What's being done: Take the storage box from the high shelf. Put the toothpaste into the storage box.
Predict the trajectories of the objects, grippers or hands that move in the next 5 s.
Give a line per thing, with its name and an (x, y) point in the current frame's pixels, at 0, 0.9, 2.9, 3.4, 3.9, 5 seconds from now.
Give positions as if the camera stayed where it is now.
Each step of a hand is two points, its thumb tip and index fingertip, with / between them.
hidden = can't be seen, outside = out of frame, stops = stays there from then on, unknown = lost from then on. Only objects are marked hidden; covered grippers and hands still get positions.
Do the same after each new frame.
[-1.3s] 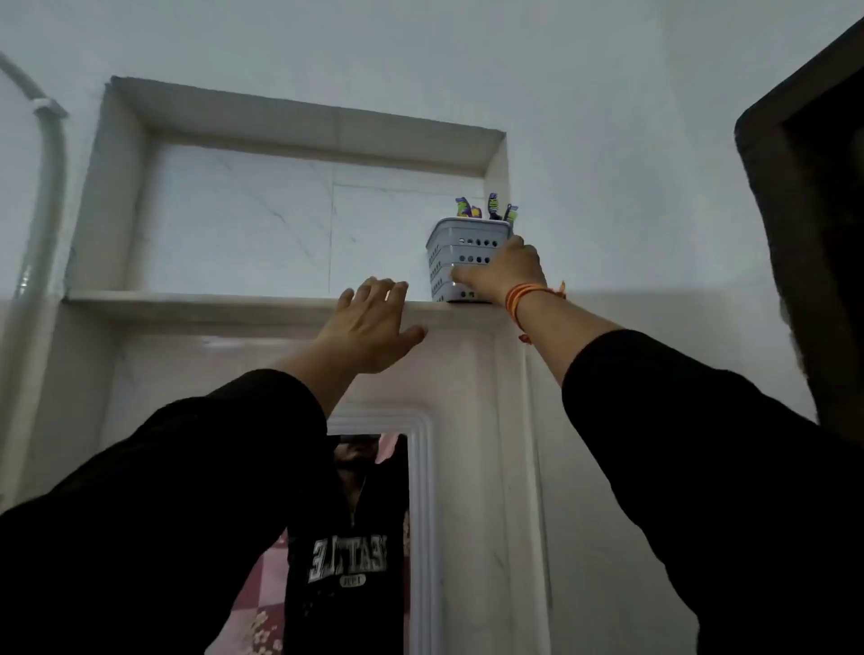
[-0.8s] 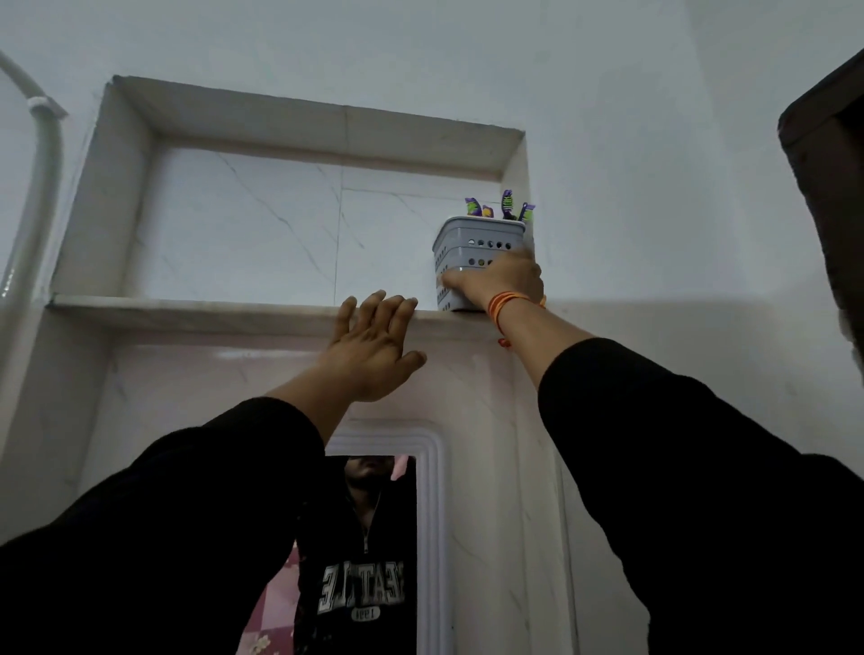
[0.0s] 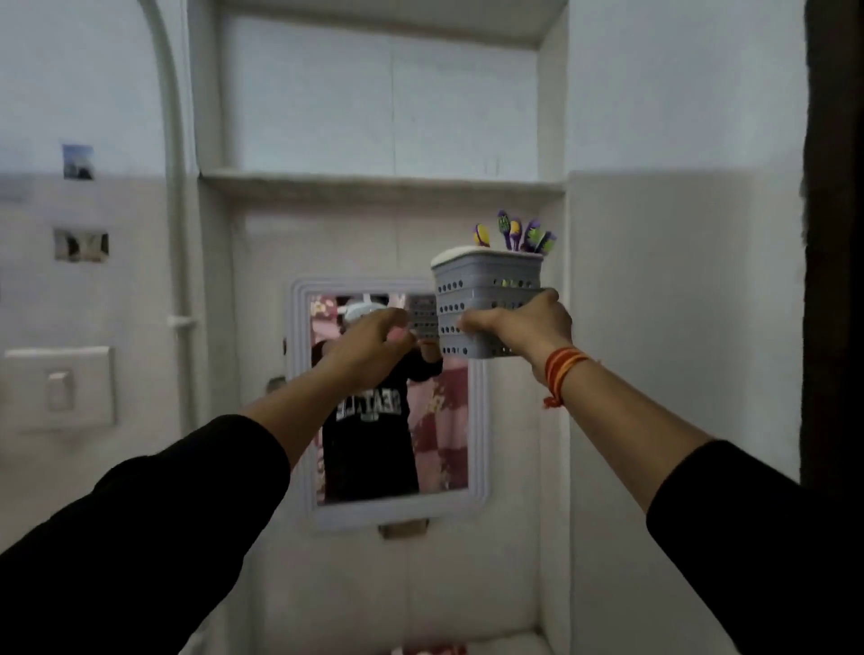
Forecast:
gray storage box with toothbrushes: (487, 301) outside hidden outside outside outside
flattened red toothpaste tube: hidden (450, 644) hidden outside outside outside
small red toothpaste tube: hidden hidden (472, 608) (496, 646) outside outside
left hand: (415, 331)/(411, 327) (451, 652)/(445, 641) (488, 616)/(476, 608) (503, 626)/(493, 634) outside outside
right hand: (458, 315)/(519, 299) outside unknown

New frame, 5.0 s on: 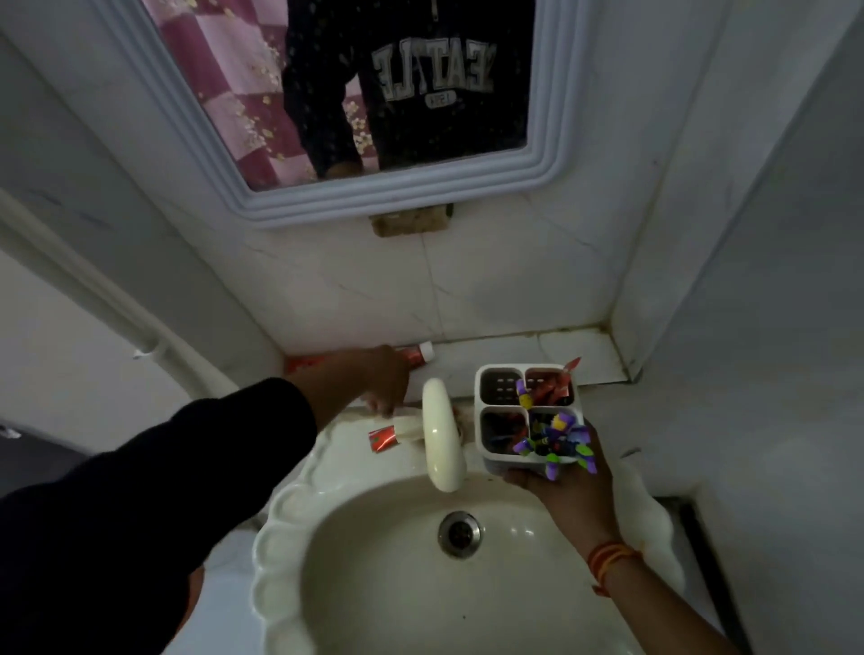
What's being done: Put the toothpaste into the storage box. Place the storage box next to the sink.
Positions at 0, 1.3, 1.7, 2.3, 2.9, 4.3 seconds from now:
shiny red toothpaste tube: (386, 438) (501, 428) (509, 432) (504, 429) (504, 430) (506, 415)
red toothpaste tube with white cap: (408, 357) hidden (407, 358) (480, 379) (498, 384) (506, 374)
long red toothpaste tube: (305, 362) (305, 362) (305, 362) (304, 363) (302, 365) (505, 363)
left hand: (390, 410)/(391, 399) (466, 333)/(458, 339) (408, 372)/(408, 352) (502, 367)/(493, 375) (352, 370)/(352, 351) (521, 325)/(490, 363)
right hand: (504, 466)/(534, 448) (506, 483)/(534, 431) (507, 479)/(532, 427) (506, 468)/(530, 447) (509, 485)/(537, 423) (518, 467)/(540, 415)

